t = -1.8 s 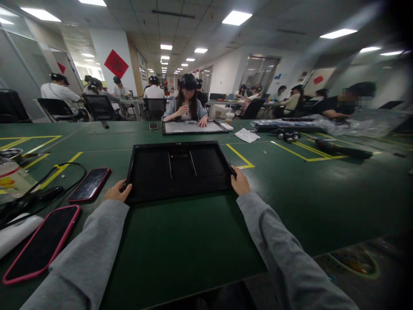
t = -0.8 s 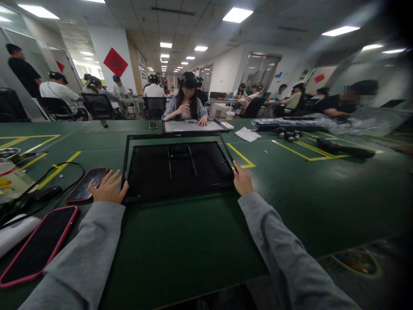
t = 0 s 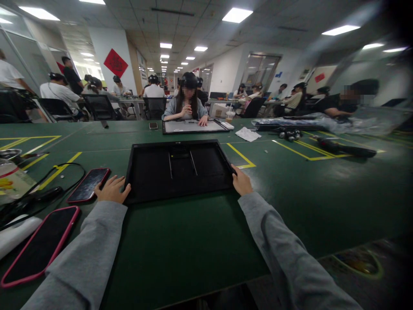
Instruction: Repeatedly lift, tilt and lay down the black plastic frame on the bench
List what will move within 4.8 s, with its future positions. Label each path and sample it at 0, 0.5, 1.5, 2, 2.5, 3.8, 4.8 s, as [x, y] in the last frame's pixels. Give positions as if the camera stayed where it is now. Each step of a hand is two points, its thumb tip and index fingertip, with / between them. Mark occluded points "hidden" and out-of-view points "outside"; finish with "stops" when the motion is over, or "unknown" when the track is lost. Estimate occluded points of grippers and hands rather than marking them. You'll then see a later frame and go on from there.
left hand: [129, 183]/[130, 180] [130, 184]/[129, 181] [129, 184]/[128, 181] [129, 184]/[127, 181] [129, 185]/[127, 181] [130, 185]/[127, 181] [133, 172]/[133, 173]
right hand: [234, 175]/[231, 165] [234, 174]/[232, 164] [234, 175]/[231, 165] [234, 175]/[231, 164] [234, 175]/[232, 165] [234, 175]/[231, 165] [227, 167]/[226, 157]

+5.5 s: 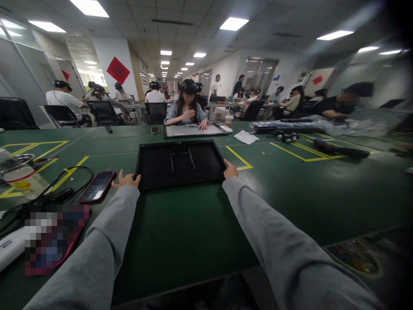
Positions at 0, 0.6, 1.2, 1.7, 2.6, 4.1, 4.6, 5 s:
black plastic monitor bezel frame: [181, 164] [184, 174] [186, 159] [183, 173] [184, 173] [184, 163] [184, 173] [184, 172]
black monitor back cover: [181, 164] [184, 175] stops
left hand: [140, 175]/[137, 177] [137, 187]/[135, 186] [131, 182]/[126, 173] [134, 185]/[133, 181] [136, 187]/[135, 186] [132, 184]/[128, 176] [136, 187]/[135, 184] [136, 187]/[135, 183]
right hand: [226, 170]/[225, 160] [235, 181]/[233, 169] [244, 172]/[245, 159] [235, 178]/[233, 168] [235, 180]/[233, 169] [242, 173]/[242, 162] [236, 177]/[234, 169] [237, 176]/[234, 169]

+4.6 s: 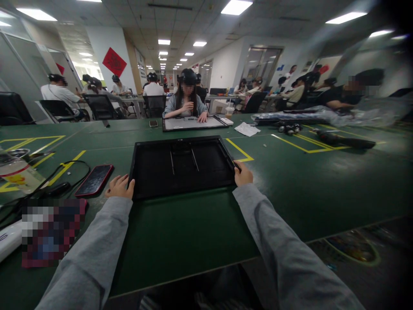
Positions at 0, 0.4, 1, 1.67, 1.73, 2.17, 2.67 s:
black plastic monitor bezel frame: [183, 165] [183, 164] [182, 165] [189, 164] [190, 163] [201, 158] [200, 159]
black monitor back cover: [183, 166] [183, 166] [182, 166] [189, 164] [190, 164] [202, 158] [200, 159]
left hand: [133, 179]/[132, 177] [134, 179]/[133, 176] [134, 180]/[133, 178] [144, 182]/[142, 183] [146, 181]/[144, 182] [170, 170]/[166, 174] [167, 173]/[163, 174]

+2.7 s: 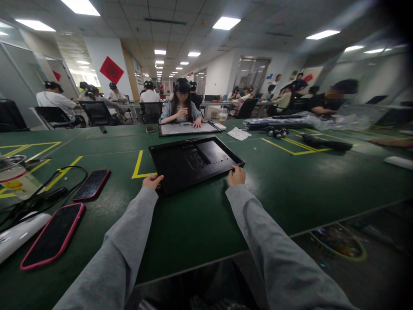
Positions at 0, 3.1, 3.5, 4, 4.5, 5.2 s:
black plastic monitor bezel frame: [194, 162] [176, 161] [175, 167] [176, 168] [173, 163] [174, 162]
black monitor back cover: [194, 162] [176, 162] [176, 167] stops
right hand: [232, 171]/[230, 166] [234, 160]/[234, 156] [225, 167]/[227, 164] [222, 174]/[223, 165] [226, 169]/[226, 158] [228, 168]/[227, 157]

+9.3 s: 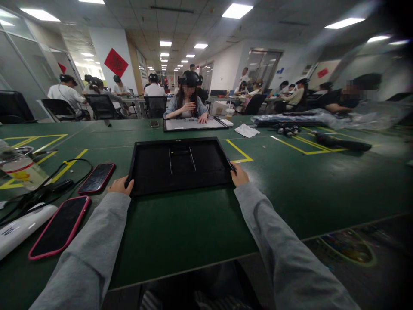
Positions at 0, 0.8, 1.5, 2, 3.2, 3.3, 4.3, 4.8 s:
black plastic monitor bezel frame: [181, 164] [179, 148] [179, 142] [178, 145] [179, 164] [179, 163] [202, 158] [213, 154]
black monitor back cover: [181, 165] [181, 165] [181, 165] [181, 165] [181, 165] [181, 165] [203, 158] [213, 155]
left hand: [133, 180]/[129, 177] [123, 174]/[118, 165] [119, 175]/[115, 164] [120, 176]/[117, 166] [130, 179]/[129, 175] [129, 179]/[128, 175] unknown
right hand: [232, 171]/[230, 162] [242, 162]/[244, 151] [246, 161]/[252, 147] [246, 162]/[256, 148] [231, 168]/[230, 159] [231, 167]/[230, 159] [239, 166]/[238, 159] [239, 168]/[237, 161]

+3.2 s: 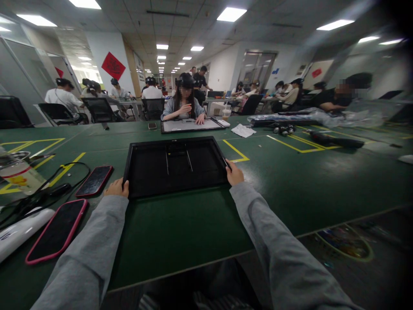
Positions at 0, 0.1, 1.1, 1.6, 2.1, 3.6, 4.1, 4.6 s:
black plastic monitor bezel frame: [176, 164] [176, 164] [199, 159] [209, 154] [177, 170] [178, 148] [178, 164] [179, 169]
black monitor back cover: [177, 166] [177, 166] [199, 159] [209, 155] [177, 170] stops
right hand: [227, 168]/[226, 159] [227, 167]/[226, 158] [235, 166]/[234, 158] [235, 168]/[233, 161] [227, 170]/[227, 161] [245, 161]/[252, 148] [235, 168]/[232, 156] [232, 171]/[229, 162]

